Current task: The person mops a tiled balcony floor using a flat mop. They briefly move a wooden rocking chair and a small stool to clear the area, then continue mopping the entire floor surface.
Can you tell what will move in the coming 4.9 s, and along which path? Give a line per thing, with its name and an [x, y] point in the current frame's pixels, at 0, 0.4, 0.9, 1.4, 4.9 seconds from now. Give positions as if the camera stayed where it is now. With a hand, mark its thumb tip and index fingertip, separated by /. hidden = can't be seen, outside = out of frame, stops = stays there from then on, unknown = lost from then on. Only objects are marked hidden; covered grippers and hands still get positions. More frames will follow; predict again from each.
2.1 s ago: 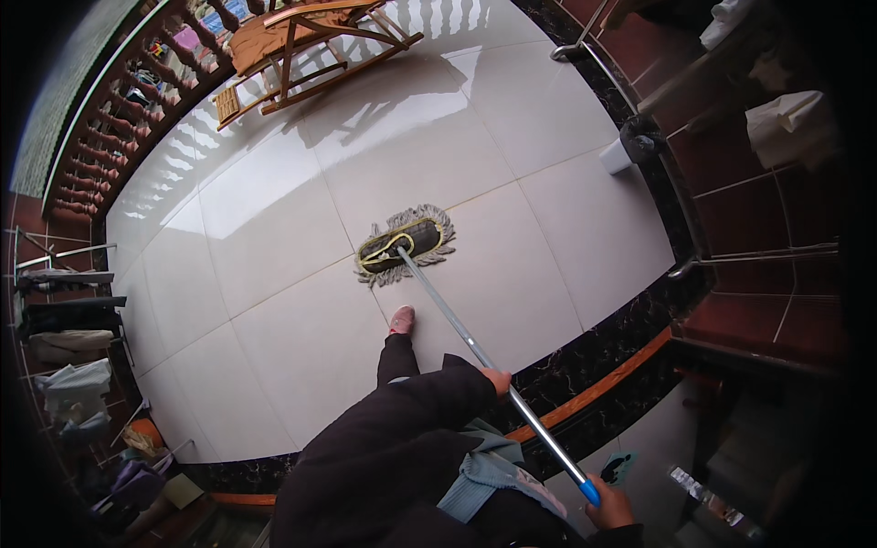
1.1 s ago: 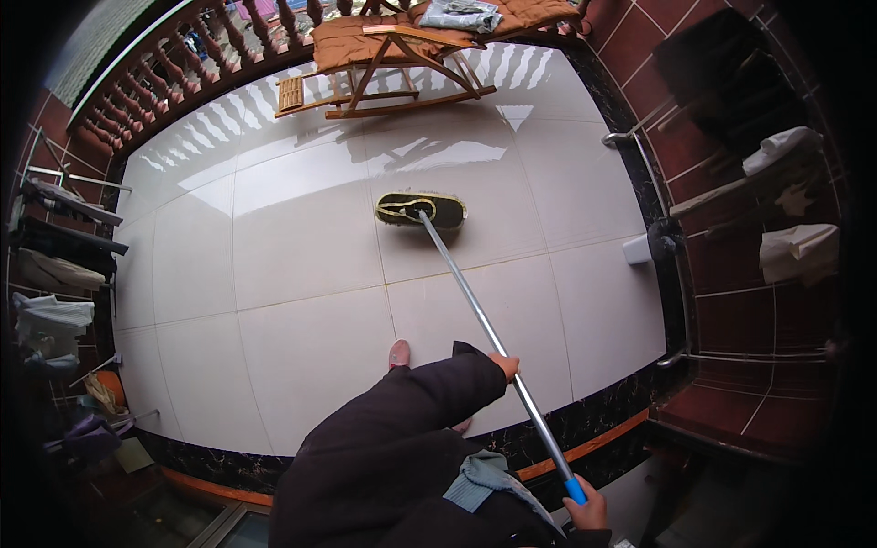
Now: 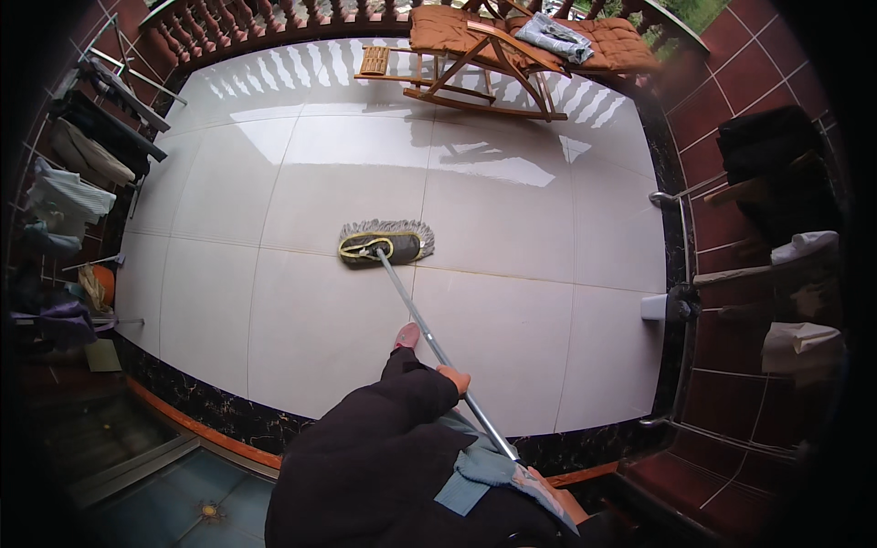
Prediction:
flat mop with blue-tipped metal handle: [426, 332] [397, 378] [332, 343] [277, 353] [86, 305]
left hand: [465, 381]/[454, 377] [448, 400]/[445, 409] [344, 352]/[339, 344] [261, 354]/[253, 356] unknown
right hand: [532, 494]/[536, 464] [545, 503]/[536, 472] [408, 459]/[373, 443] [155, 484]/[66, 373] unknown

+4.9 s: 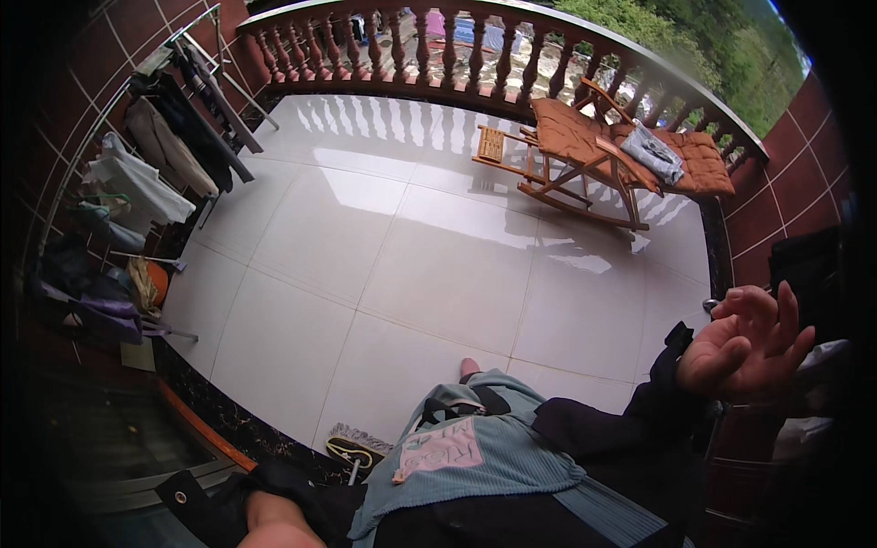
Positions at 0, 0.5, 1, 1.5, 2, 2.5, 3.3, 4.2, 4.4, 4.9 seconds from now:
wooden rocking chair with brown cushion: [596, 153] [596, 153] [596, 153] [596, 153] [596, 153] [596, 153] [600, 160] [606, 162] stops
right hand: [749, 350]/[816, 333] [695, 191]/[722, 168] [669, 187]/[685, 163] [655, 201]/[665, 188] [624, 180]/[625, 187] [616, 180]/[616, 193] [625, 190]/[622, 195] [618, 190]/[615, 192] stops

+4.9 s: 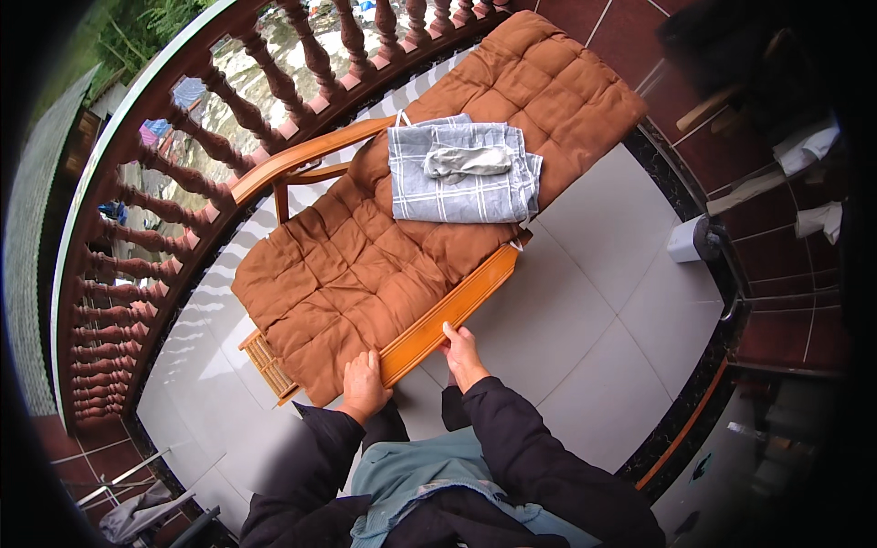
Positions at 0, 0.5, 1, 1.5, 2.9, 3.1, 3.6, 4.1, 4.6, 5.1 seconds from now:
wooden rocking chair with brown cushion: [397, 240] [395, 241] [400, 243] [410, 242] [373, 246] [356, 253] [352, 264] [354, 266] [344, 266] [343, 266]
left hand: [388, 387]/[377, 356] [385, 390]/[376, 362] [395, 378]/[374, 360] [345, 351]/[348, 367] [352, 346]/[351, 361] [346, 346]/[350, 350] [295, 460]/[292, 455] [311, 480]/[309, 477] stops
right hand: [445, 322]/[443, 322] [449, 330]/[447, 331] [427, 307]/[441, 311] [415, 309]/[425, 318] [394, 317]/[405, 326] [376, 331]/[386, 336] [301, 338]/[305, 302] [321, 341]/[319, 303] [326, 338]/[318, 299] [332, 337]/[323, 295]

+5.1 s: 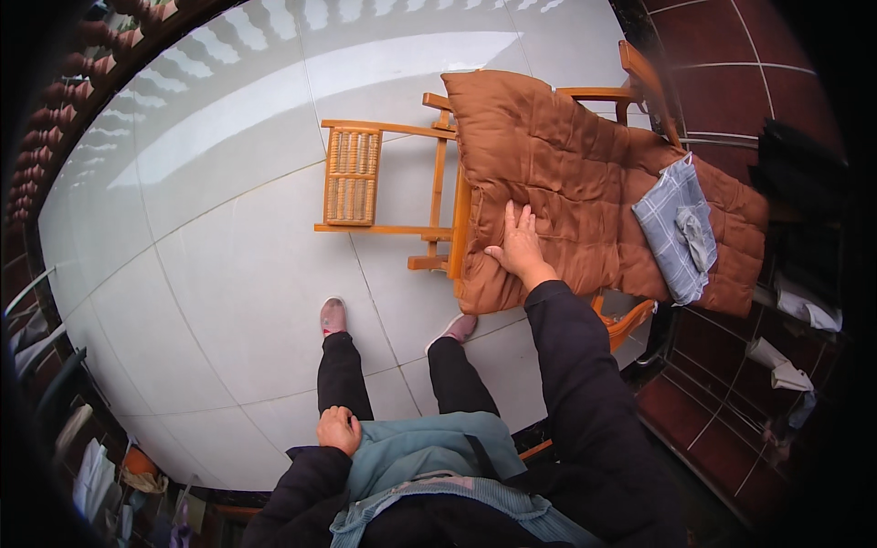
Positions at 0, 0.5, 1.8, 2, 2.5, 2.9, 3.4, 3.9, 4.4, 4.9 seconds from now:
wooden rocking chair with brown cushion: [569, 199] [563, 194] [556, 187] [551, 189] [540, 187] [551, 195] [555, 204] [568, 223] [563, 245] [567, 237]
left hand: [354, 419]/[349, 417] [367, 411]/[363, 410] [348, 410]/[342, 409] [353, 410]/[348, 410] [359, 412]/[353, 413] [353, 411]/[348, 412] [359, 412]/[354, 413] [349, 411]/[344, 412] [340, 410]/[336, 412] [336, 404]/[332, 405]
right hand: [487, 251]/[512, 200] [483, 248]/[505, 199] [533, 255]/[547, 205] [521, 249]/[538, 201] [501, 226]/[526, 197] [471, 226]/[526, 200] [469, 239]/[508, 206] [489, 287]/[520, 247] [499, 308]/[529, 273] [500, 303]/[530, 267]

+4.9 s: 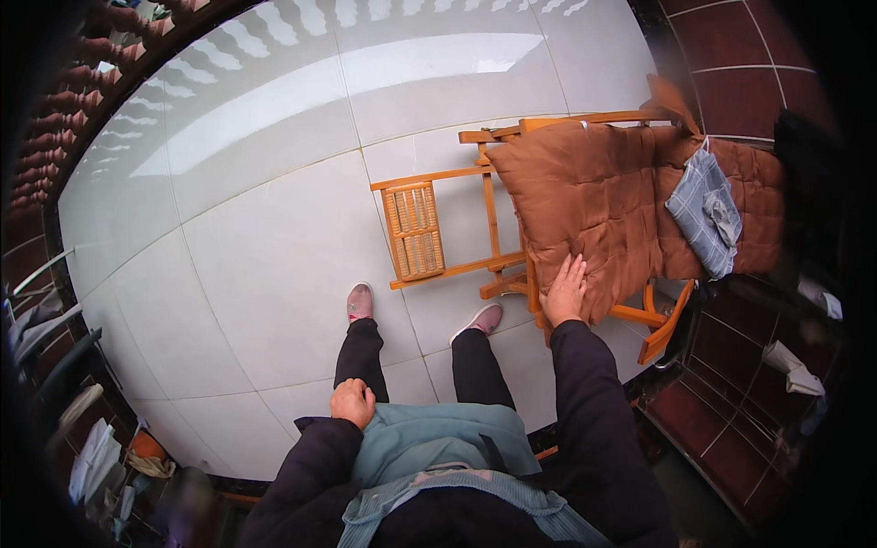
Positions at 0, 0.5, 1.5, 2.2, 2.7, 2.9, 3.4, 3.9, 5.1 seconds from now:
flat mop with blue-tipped metal handle: hidden hidden hidden [395, 537] [395, 537] [406, 534] [402, 524] [318, 523] [269, 519]
wooden rocking chair with brown cushion: [603, 212] [596, 274] stops
left hand: [368, 390]/[363, 391] [335, 366]/[332, 362] [326, 443]/[328, 442] [392, 469]/[391, 471] [395, 534]/[415, 535] outside outside [328, 530]/[328, 529] [287, 485]/[290, 484]
right hand: [542, 294]/[570, 255] [481, 351]/[495, 317] [490, 402]/[487, 385] [482, 325]/[475, 310] [409, 401]/[403, 386] [399, 444]/[395, 428] [382, 485]/[376, 468] outside outside

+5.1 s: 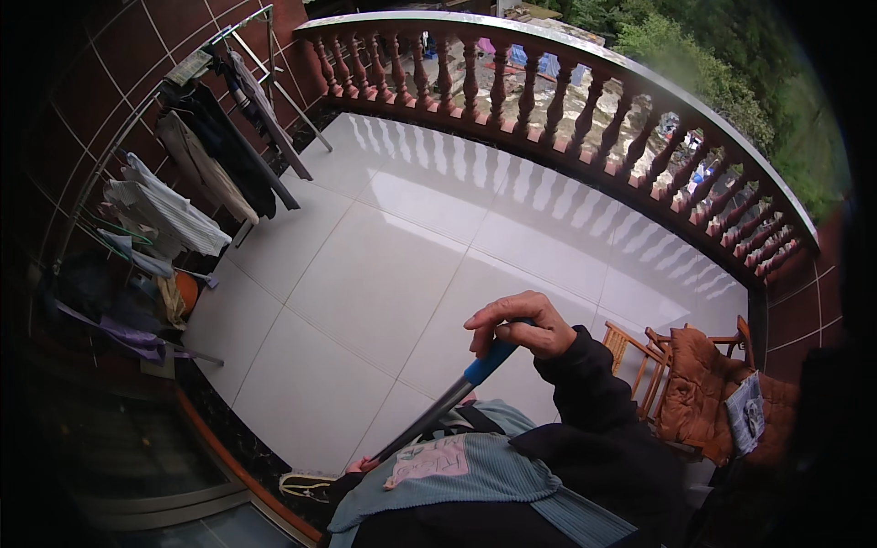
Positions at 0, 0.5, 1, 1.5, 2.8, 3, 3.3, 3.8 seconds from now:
flat mop with blue-tipped metal handle: [404, 438] [405, 358] [390, 222] [407, 126] [386, 50] [381, 42] [371, 35] [337, 37]
left hand: [358, 453]/[364, 454] [354, 382]/[359, 386] [381, 271]/[383, 275] [411, 175]/[411, 177] [391, 90]/[392, 91] [384, 81]/[384, 82] [369, 73]/[370, 73] [339, 71]/[341, 71]
right hand: [503, 328]/[469, 327] [563, 219]/[539, 206] [545, 103]/[528, 95] [555, 53]/[549, 46] outside outside outside outside

